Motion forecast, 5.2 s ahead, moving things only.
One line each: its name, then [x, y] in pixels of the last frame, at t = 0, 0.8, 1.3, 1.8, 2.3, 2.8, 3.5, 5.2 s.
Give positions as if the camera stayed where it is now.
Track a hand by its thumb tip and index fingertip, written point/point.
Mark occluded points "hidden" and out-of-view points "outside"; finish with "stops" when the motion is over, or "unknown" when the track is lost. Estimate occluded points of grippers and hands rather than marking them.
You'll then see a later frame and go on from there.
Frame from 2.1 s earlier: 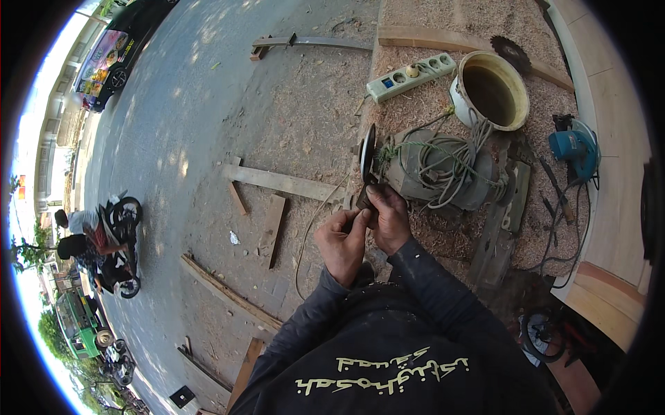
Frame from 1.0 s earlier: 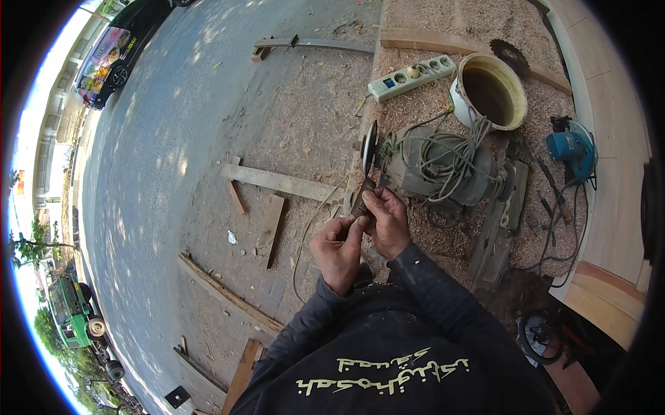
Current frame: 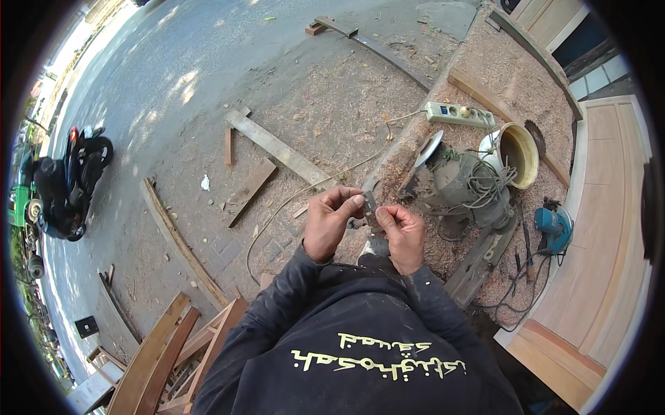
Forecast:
small slotted metal planer blade: [372, 211] [386, 222] [380, 214] [394, 259] [522, 156] [520, 162] [508, 227] [500, 243]
left hand: [360, 199]/[361, 195] [378, 206]/[380, 203] [370, 198]/[374, 196] [371, 226]/[375, 218] [347, 227]/[349, 223] [347, 260]/[346, 256] [359, 245]/[359, 241] [343, 258]/[340, 261]
right hand: [380, 212]/[375, 213] [398, 214]/[390, 214] [395, 205]/[381, 206] [405, 255]/[398, 251] [521, 161]/[520, 159] [522, 167]/[522, 162] [507, 234]/[513, 225] [498, 245]/[502, 237]

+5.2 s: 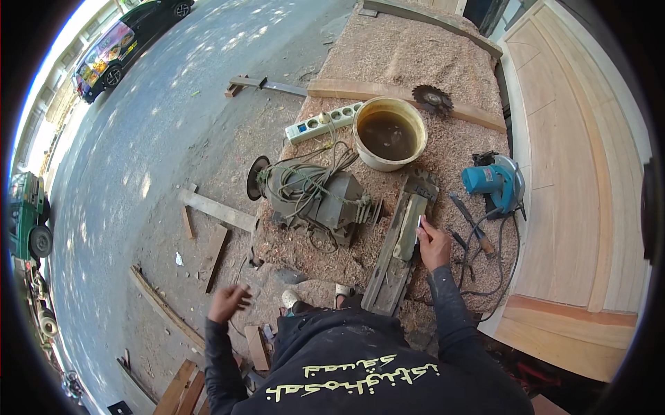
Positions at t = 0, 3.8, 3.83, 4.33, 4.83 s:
small slotted metal planer blade: [420, 224] [425, 210] [429, 209] [426, 195] [418, 212]
left hand: [242, 291]/[246, 294] [244, 309]/[241, 307] [246, 308]/[243, 305] [266, 307]/[264, 305] [297, 310]/[293, 312]
right hand: [417, 228]/[421, 216] [427, 212]/[428, 204] [427, 212]/[428, 203] [427, 207]/[424, 190] [421, 223]/[417, 209]

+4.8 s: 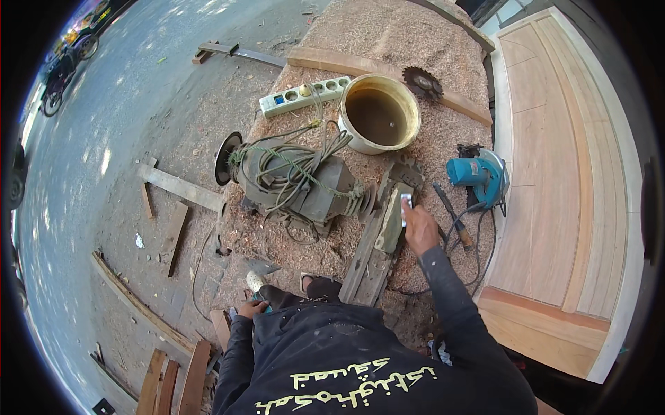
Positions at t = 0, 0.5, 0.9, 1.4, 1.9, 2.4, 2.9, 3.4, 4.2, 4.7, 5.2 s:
small slotted metal planer blade: [405, 206] [398, 234] [395, 233] [409, 194] [409, 178] [392, 231] [384, 258] [376, 125] [424, 180] [223, 139] [231, 219]
left hand: [269, 300]/[264, 301] [265, 304]/[262, 305] [264, 303]/[262, 304] [263, 303]/[260, 304] [263, 304]/[259, 305] [261, 308]/[256, 310] [259, 312]/[257, 313] [259, 316]/[257, 316] [204, 274]/[205, 276] [189, 278]/[192, 277] [202, 258]/[208, 254]
right hand: [408, 218]/[405, 203] [400, 235]/[395, 219] [399, 235]/[394, 218] [410, 203]/[404, 189] [410, 196]/[405, 183] [401, 231]/[395, 217] [393, 262]/[390, 241] [381, 129]/[383, 125] [424, 182]/[425, 183] [231, 146]/[237, 144] [234, 219]/[236, 217]

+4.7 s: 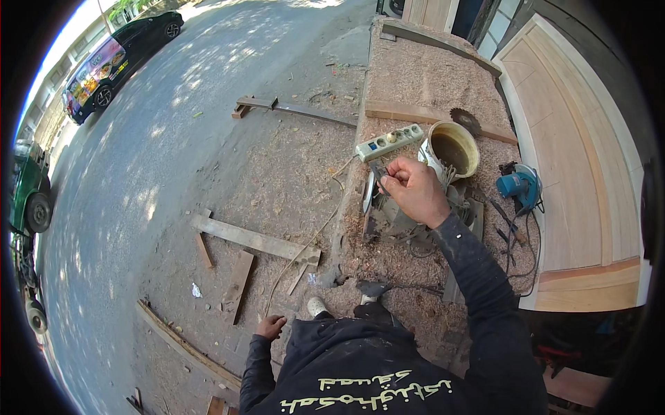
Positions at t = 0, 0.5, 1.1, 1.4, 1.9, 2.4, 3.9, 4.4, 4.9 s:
small slotted metal planer blade: [380, 174] [367, 245] [363, 230] stops
left hand: [286, 318]/[285, 318] [329, 288]/[329, 285] [363, 244]/[360, 247] [365, 234]/[362, 238] [361, 229]/[357, 232] [361, 228]/[356, 230] [361, 233]/[357, 235] stops
right hand: [389, 180]/[392, 179] [372, 244]/[371, 242] [369, 229]/[366, 229] [369, 223]/[364, 219] [366, 221]/[361, 217] [364, 221]/[360, 220] [367, 218]/[363, 218] [366, 219]/[363, 224] [366, 219]/[364, 227]

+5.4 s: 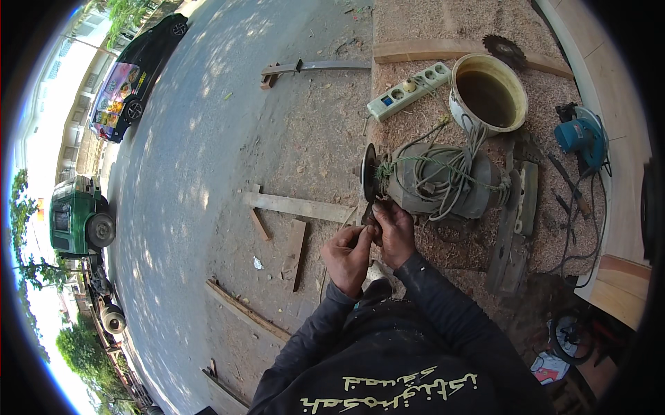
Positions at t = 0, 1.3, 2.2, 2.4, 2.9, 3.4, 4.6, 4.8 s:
small slotted metal planer blade: [369, 217] [366, 220] [376, 205] [376, 205] [377, 205] [375, 207] [369, 214] [369, 215]
left hand: [368, 230]/[368, 231] [365, 241]/[366, 241] [372, 213]/[369, 214] [373, 212]/[369, 212] [373, 214]/[369, 213] [371, 218]/[369, 218] [368, 230]/[367, 229] [369, 232]/[367, 231]
right hand: [377, 204]/[374, 213] [373, 214]/[374, 216] [383, 196]/[380, 191] [382, 198]/[380, 191] [383, 196]/[381, 197] [381, 199]/[379, 195] [378, 204]/[374, 210] [377, 205]/[375, 211]

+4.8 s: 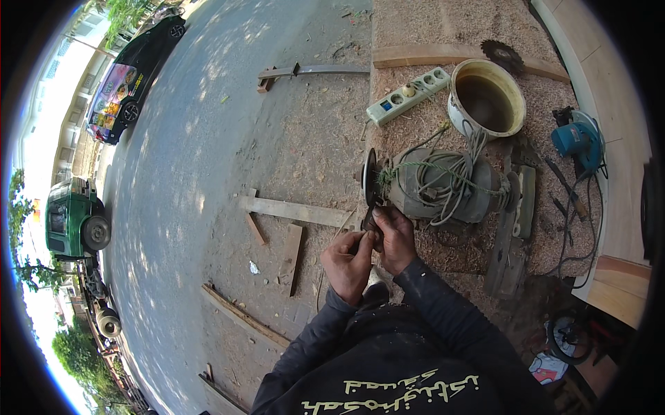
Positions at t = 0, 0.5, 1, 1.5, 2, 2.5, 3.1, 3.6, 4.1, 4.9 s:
small slotted metal planer blade: [369, 220] [368, 222] [367, 225] [362, 234] [348, 263] [361, 279] [367, 285] [368, 289] [363, 278] [357, 265]
left hand: [369, 237]/[367, 236] [366, 242]/[365, 242] [365, 246]/[364, 246] [353, 255]/[353, 255] [333, 260]/[335, 255] [343, 272]/[347, 265] [353, 278]/[357, 271] [357, 283]/[360, 278] [347, 269]/[353, 260] [355, 265]/[360, 264]
right hand: [377, 210]/[375, 216] [375, 215]/[374, 218] [373, 218]/[375, 224] [370, 232]/[371, 235] [360, 266]/[356, 262] [374, 273]/[370, 274] [376, 276]/[374, 280] [377, 272]/[373, 278] [372, 279]/[364, 284] [362, 275]/[361, 270]

